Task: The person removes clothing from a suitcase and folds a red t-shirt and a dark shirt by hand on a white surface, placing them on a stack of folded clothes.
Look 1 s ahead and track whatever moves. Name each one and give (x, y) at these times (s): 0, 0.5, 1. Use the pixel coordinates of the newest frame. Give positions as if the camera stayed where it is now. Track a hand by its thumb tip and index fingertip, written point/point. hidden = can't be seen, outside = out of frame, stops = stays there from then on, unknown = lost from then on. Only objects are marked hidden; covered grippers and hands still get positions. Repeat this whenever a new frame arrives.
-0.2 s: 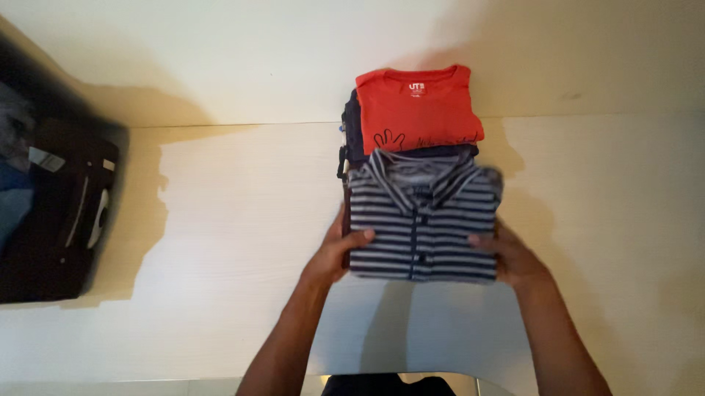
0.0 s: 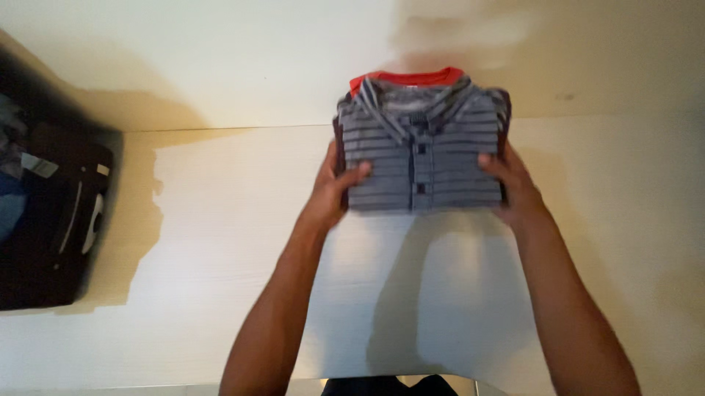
folded dark striped collared shirt: (422, 148) (411, 111) (414, 105)
left hand: (369, 168)/(355, 130) (365, 100)/(344, 91) (392, 123)/(381, 111)
right hand: (480, 164)/(477, 135) (472, 108)/(480, 96) (440, 125)/(453, 114)

